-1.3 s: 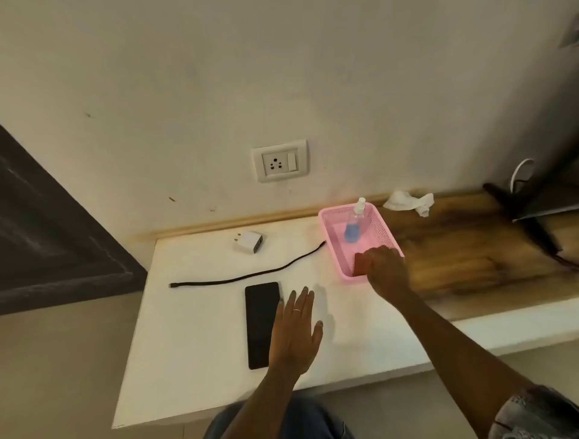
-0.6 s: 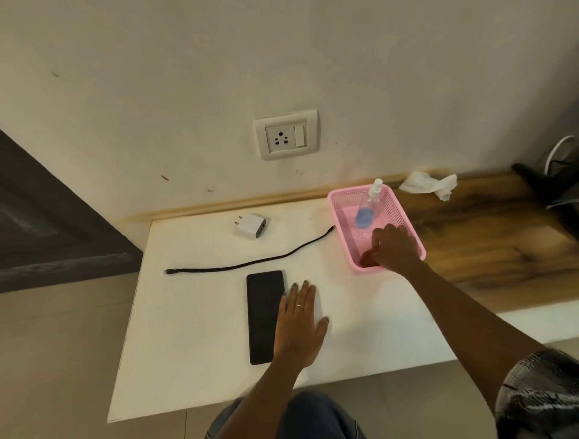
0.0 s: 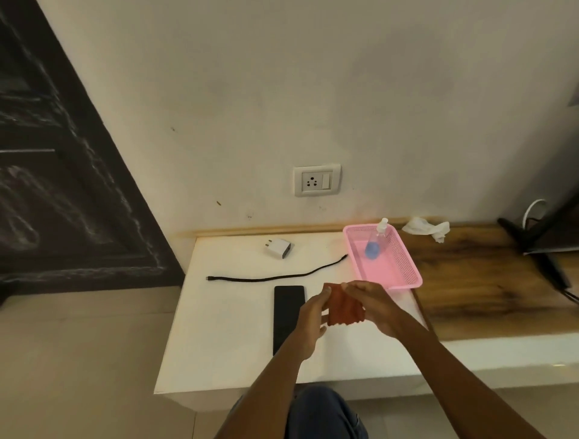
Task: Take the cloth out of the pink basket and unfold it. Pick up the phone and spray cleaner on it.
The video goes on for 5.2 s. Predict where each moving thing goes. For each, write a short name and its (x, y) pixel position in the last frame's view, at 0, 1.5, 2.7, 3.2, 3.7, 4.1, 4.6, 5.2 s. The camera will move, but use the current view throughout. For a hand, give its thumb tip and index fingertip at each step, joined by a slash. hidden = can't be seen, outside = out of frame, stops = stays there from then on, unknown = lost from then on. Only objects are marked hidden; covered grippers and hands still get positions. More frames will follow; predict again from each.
small red-orange cloth: (344, 305) (341, 336) stops
black smartphone: (288, 315) (288, 315) (297, 325) (283, 323) (245, 383) (223, 431) (207, 405) (208, 388)
clear spray bottle of blue cleaner: (376, 240) (377, 238) (365, 249) (330, 277) (302, 364) outside outside (250, 411)
left hand: (329, 291)/(334, 295) (301, 301)/(304, 293) (280, 308)/(279, 305) (258, 305)/(263, 303) (212, 349)/(267, 343) (200, 367)/(263, 366) (174, 348)/(234, 338) (185, 330)/(240, 334)
right hand: (343, 284)/(341, 291) (377, 242)/(390, 231) (356, 248)/(374, 240) (334, 270)/(343, 251) (287, 344)/(286, 301) (249, 390)/(264, 310) (209, 434)/(239, 335) (200, 387)/(217, 321)

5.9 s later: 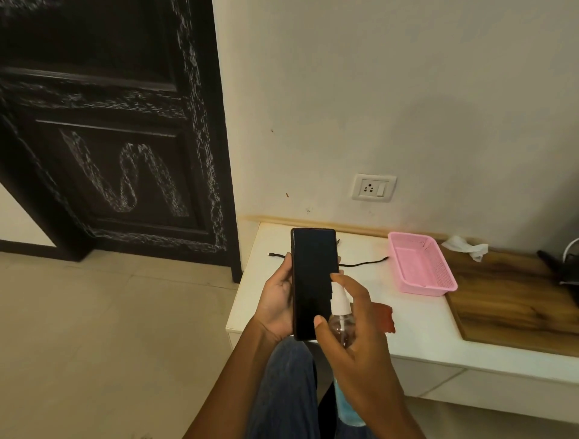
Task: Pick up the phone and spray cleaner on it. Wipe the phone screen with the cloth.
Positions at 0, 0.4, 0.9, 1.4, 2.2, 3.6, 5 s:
small red-orange cloth: (383, 318) (383, 318) (383, 318) (383, 318) (383, 318) (380, 294) (330, 289)
black smartphone: (315, 283) (314, 290) (310, 288) (307, 284) (309, 292) (313, 309) (327, 336)
clear spray bottle of blue cleaner: (345, 344) (372, 310) (374, 298) (346, 283) (341, 294) (341, 294) hidden
left hand: (291, 255)/(326, 262) (291, 260)/(326, 265) (291, 260)/(323, 265) (288, 259)/(319, 263) (295, 268)/(323, 274) (297, 282)/(326, 289) (296, 293)/(336, 308)
right hand: (313, 322)/(329, 281) (342, 286)/(364, 249) (366, 270)/(385, 240) (338, 276)/(351, 261) (332, 295)/(346, 276) (388, 282)/(388, 284) (336, 301)/(327, 287)

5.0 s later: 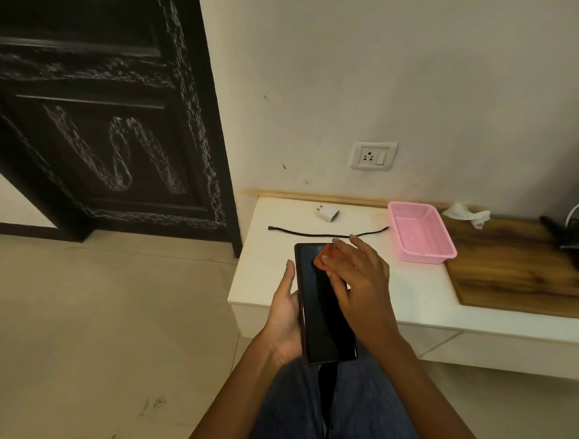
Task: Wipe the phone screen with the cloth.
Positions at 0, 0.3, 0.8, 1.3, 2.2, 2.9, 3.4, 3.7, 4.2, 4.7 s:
small red-orange cloth: (327, 257) (369, 260) (337, 255) (335, 256) (335, 249) (327, 253) (330, 259) (324, 256) (330, 247) (321, 241)
left hand: (292, 262)/(333, 276) (292, 262)/(336, 272) (293, 263)/(331, 274) (293, 263)/(329, 274) (294, 259)/(330, 272) (298, 260)/(334, 275) (300, 262)/(334, 276) (303, 262)/(334, 276) stops
right hand: (332, 269)/(324, 255) (359, 252)/(363, 237) (340, 281)/(334, 259) (342, 291)/(333, 261) (347, 295)/(330, 258) (341, 287)/(322, 261) (339, 278)/(331, 253) (327, 281)/(318, 259) (331, 273)/(325, 254) (324, 269)/(316, 240)

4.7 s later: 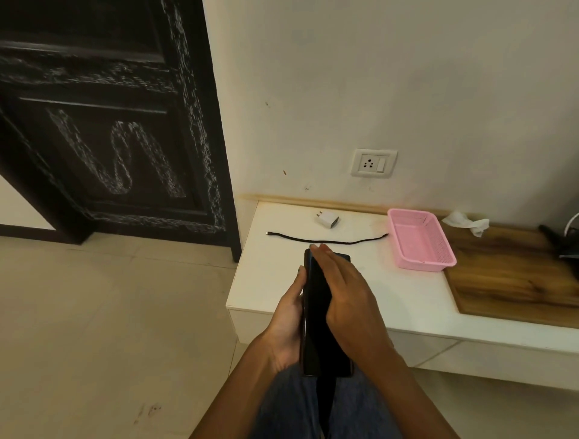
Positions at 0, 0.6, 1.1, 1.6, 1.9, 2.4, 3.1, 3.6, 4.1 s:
small red-orange cloth: (320, 249) (312, 262) (321, 270) (313, 266) (322, 279) (314, 283) (317, 274) stops
left hand: (306, 268)/(336, 281) (306, 272)/(337, 288) (305, 272)/(336, 287) (295, 266)/(338, 288) (290, 263)/(339, 286) (283, 260)/(330, 285) stops
right hand: (323, 277)/(316, 248) (297, 301)/(295, 279) (325, 285)/(316, 257) (320, 293)/(308, 262) (325, 290)/(315, 264) (323, 295)/(307, 272) (340, 313)/(320, 279) (342, 315)/(317, 276) (340, 325)/(316, 281)

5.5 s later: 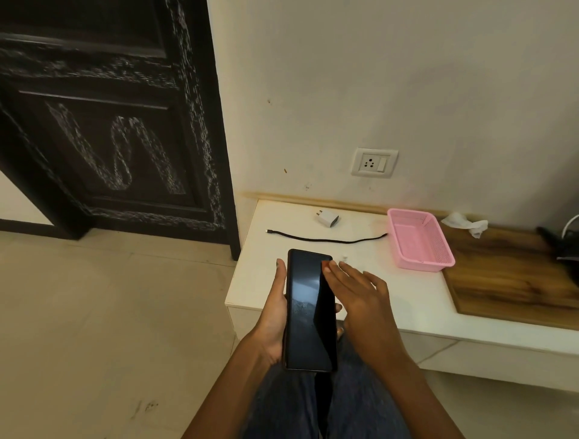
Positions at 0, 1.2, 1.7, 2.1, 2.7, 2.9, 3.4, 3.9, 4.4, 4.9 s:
small red-orange cloth: (326, 265) (311, 276) (306, 273) (305, 269) (300, 295) (306, 281) (304, 279) (300, 280) (296, 284) (285, 298)
black smartphone: (310, 310) (299, 304) (295, 299) (295, 298) (287, 294) (293, 295) (292, 293) (292, 292) (292, 292) (285, 293)
left hand: (282, 262)/(328, 285) (271, 261)/(313, 278) (264, 257)/(307, 271) (264, 257)/(306, 271) (258, 253)/(306, 271) (263, 254)/(311, 273) (263, 254)/(312, 270) (263, 252)/(309, 270) (266, 253)/(311, 271) (259, 253)/(305, 272)
right hand: (351, 322)/(331, 274) (334, 324)/(316, 281) (328, 318)/(312, 279) (325, 323)/(310, 277) (332, 342)/(304, 303) (331, 321)/(313, 286) (332, 320)/(311, 284) (327, 329)/(306, 287) (325, 335)/(302, 291) (306, 349)/(288, 307)

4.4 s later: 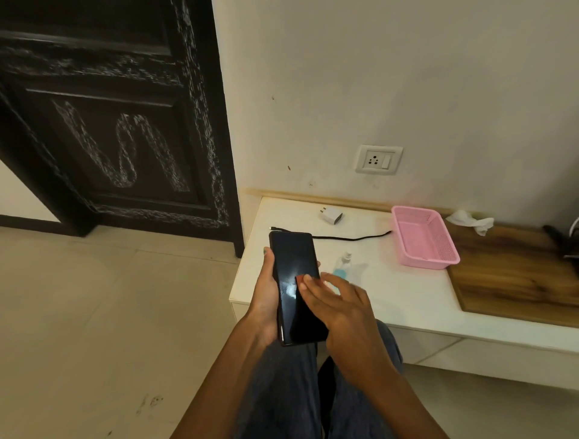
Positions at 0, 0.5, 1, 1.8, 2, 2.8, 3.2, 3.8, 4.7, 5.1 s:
small red-orange cloth: (300, 280) (290, 293) (289, 297) (289, 296) (298, 266) (285, 281) (279, 287) (275, 296) (271, 308) (270, 314)
black smartphone: (297, 288) (290, 289) (295, 294) (302, 297) (310, 301) (300, 300) (292, 295) (285, 292) (279, 289) (276, 290)
left hand: (270, 249)/(315, 267) (264, 249)/(310, 268) (267, 254)/(311, 272) (280, 258)/(318, 274) (294, 260)/(326, 274) (282, 261)/(316, 275) (272, 260)/(309, 278) (264, 258)/(302, 275) (256, 254)/(297, 268) (252, 256)/(293, 268)
right hand: (329, 330)/(306, 287) (310, 344)/(292, 302) (306, 343)/(290, 304) (308, 342)/(289, 303) (321, 308)/(299, 273) (313, 327)/(286, 288) (301, 329)/(278, 290) (307, 344)/(277, 302) (296, 358)/(273, 318) (293, 359)/(270, 324)

